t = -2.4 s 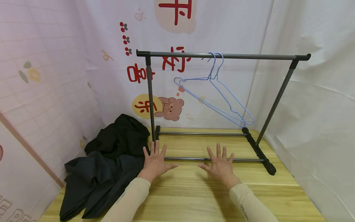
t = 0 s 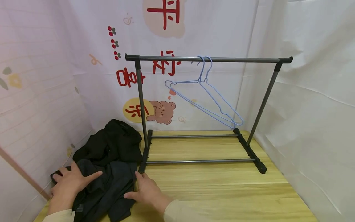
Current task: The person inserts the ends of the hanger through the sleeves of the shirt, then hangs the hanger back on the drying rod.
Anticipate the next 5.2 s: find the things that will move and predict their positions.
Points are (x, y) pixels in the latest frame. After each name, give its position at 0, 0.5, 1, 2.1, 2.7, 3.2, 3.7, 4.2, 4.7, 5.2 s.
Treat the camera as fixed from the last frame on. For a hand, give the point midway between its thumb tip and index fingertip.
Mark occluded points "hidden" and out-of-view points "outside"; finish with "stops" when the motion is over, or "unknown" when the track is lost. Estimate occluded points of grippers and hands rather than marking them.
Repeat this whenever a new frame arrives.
dark gray collared shirt: (103, 188) (108, 189) (108, 192) (169, 146) (199, 169) (188, 173) (190, 172) (183, 171) (182, 172) (181, 168)
right hand: (129, 184) (125, 197) (121, 189) (159, 147) (166, 161) (190, 152) (224, 162) (215, 153) (209, 143) (196, 147)

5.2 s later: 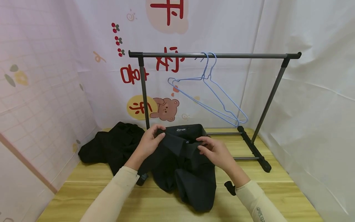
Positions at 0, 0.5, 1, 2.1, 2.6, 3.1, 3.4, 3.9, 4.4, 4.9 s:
dark gray collared shirt: (183, 165) (183, 166) (182, 168) (183, 168) (183, 170) (185, 173) stops
left hand: (165, 133) (163, 133) (163, 134) (194, 166) (184, 144) (189, 156) (169, 151) (170, 161) (168, 151) (168, 150)
right hand: (199, 145) (205, 139) (201, 144) (201, 140) (198, 153) (213, 161) (205, 153) (202, 158) (241, 137) (238, 96)

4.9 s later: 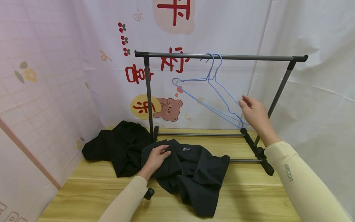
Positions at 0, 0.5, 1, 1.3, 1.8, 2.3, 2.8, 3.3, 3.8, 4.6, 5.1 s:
light blue wire hanger: (216, 96) (216, 96) (216, 97) (222, 90) (242, 97) (253, 117) (246, 149) (228, 159) (222, 159) (188, 156) (195, 157)
left hand: (171, 150) (172, 151) (172, 152) (172, 151) (172, 151) (172, 151) (172, 150) (173, 150) (174, 151) (185, 148) (191, 150)
right hand: (243, 97) (230, 95) (228, 92) (235, 88) (258, 95) (270, 121) (264, 149) (244, 160) (238, 157) (206, 152) (192, 147)

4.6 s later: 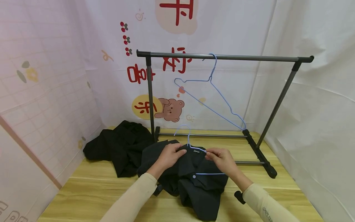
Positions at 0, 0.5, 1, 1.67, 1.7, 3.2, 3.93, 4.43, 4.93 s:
dark gray collared shirt: (187, 176) (187, 176) (187, 177) (187, 173) (187, 173) (184, 169) (179, 165) stops
light blue wire hanger: (190, 157) (197, 159) (196, 159) (208, 162) (208, 162) (217, 161) stops
left hand: (186, 150) (193, 152) (191, 154) (155, 151) (154, 151) (124, 160) (113, 128) (111, 155) (106, 160)
right hand: (208, 153) (194, 149) (192, 158) (211, 155) (211, 154) (218, 153) stops

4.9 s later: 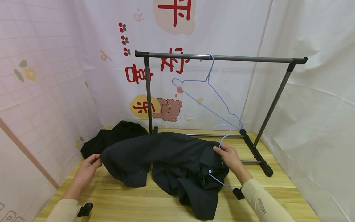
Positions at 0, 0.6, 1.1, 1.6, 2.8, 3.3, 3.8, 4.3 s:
dark gray collared shirt: (177, 164) (175, 164) (174, 165) (174, 166) (174, 170) (173, 172) (172, 169) (175, 167)
light blue wire hanger: (215, 158) (218, 159) (217, 159) (215, 159) (204, 158) (195, 157) (189, 151) (181, 143)
left hand: (104, 159) (90, 153) unknown
right hand: (217, 151) (220, 151) (219, 152) (217, 151) (203, 149) (193, 146) (198, 144) (224, 142)

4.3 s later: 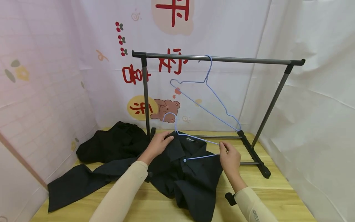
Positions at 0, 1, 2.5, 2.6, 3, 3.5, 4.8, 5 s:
light blue wire hanger: (179, 145) (179, 141) (167, 147) (167, 147) (168, 149) (177, 145) (196, 141) (193, 142)
left hand: (173, 139) (174, 135) (163, 140) (163, 141) (164, 142) (173, 138) (142, 140) (142, 135)
right hand: (222, 143) (194, 146) (214, 147) (214, 147) (214, 145) (198, 141) (213, 140) (210, 141)

